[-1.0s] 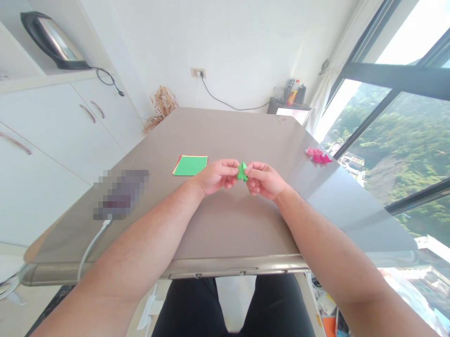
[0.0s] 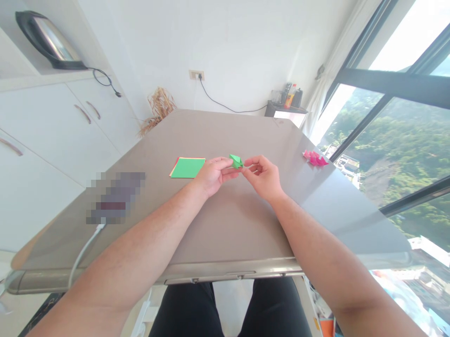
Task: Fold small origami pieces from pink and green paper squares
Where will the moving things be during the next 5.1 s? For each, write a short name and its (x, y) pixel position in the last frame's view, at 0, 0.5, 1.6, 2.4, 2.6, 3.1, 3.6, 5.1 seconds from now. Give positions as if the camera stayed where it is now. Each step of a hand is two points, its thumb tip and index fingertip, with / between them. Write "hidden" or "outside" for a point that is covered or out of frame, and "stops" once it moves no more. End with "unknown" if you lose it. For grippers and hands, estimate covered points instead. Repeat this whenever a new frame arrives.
folded green origami piece: (236, 161) (238, 166) (237, 167) (238, 165) (237, 164) (238, 167) (237, 172) (237, 175)
left hand: (234, 162)/(235, 164) (240, 166)/(238, 169) (236, 155)/(238, 166) (235, 158)/(240, 163) (233, 158)/(240, 160) (235, 160)/(238, 165) (241, 166)/(237, 165) (243, 165)/(240, 172)
right hand: (243, 170)/(245, 165) (247, 168)/(244, 162) (247, 170)/(242, 169) (248, 168)/(245, 165) (248, 166)/(243, 164) (249, 166)/(244, 166) (246, 169)/(243, 170) (244, 173)/(241, 174)

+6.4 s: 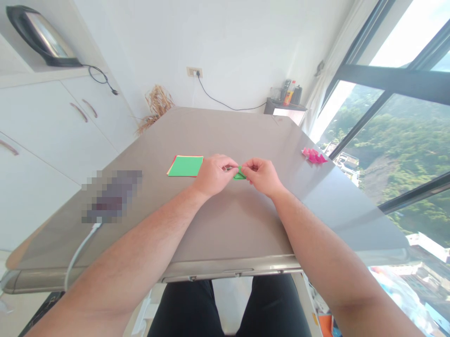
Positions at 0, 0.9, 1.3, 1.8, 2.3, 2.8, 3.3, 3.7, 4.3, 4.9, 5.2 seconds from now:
folded green origami piece: (239, 174) (239, 178) (240, 178) (239, 177) (238, 177) (241, 170) (238, 169) (237, 167) (237, 166) (235, 167) (237, 164)
left hand: (236, 169)/(238, 169) (237, 172)/(237, 172) (235, 172)/(237, 172) (236, 170)/(237, 172) (238, 170)/(237, 173) (237, 166)/(238, 162) (237, 160)/(238, 161) (237, 158)/(234, 163) (238, 157)/(237, 167) (236, 164)/(237, 167) (237, 162)/(238, 166)

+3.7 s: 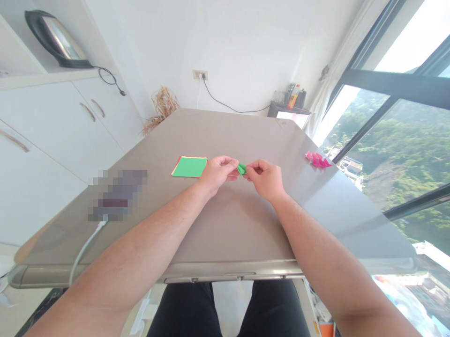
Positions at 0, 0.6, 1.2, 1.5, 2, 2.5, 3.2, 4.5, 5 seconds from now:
left hand: (241, 160)/(238, 165) (242, 160)/(241, 169) (240, 166)/(241, 170) (241, 165)/(242, 169) (242, 165)/(241, 169) (242, 168)/(241, 172) (244, 171)/(245, 172) (246, 168)/(245, 171) (244, 163)/(242, 167)

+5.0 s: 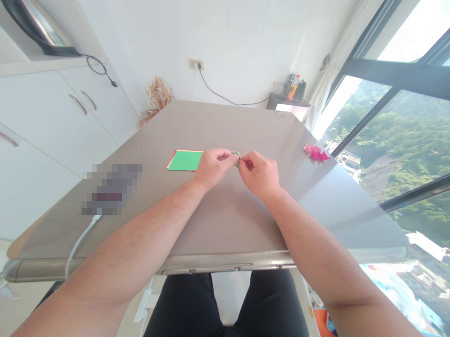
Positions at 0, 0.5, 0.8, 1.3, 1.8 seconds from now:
left hand: (240, 156)/(238, 160) (229, 148)/(229, 156) (231, 151)/(230, 153) (236, 154)/(232, 146) (239, 157)/(237, 150)

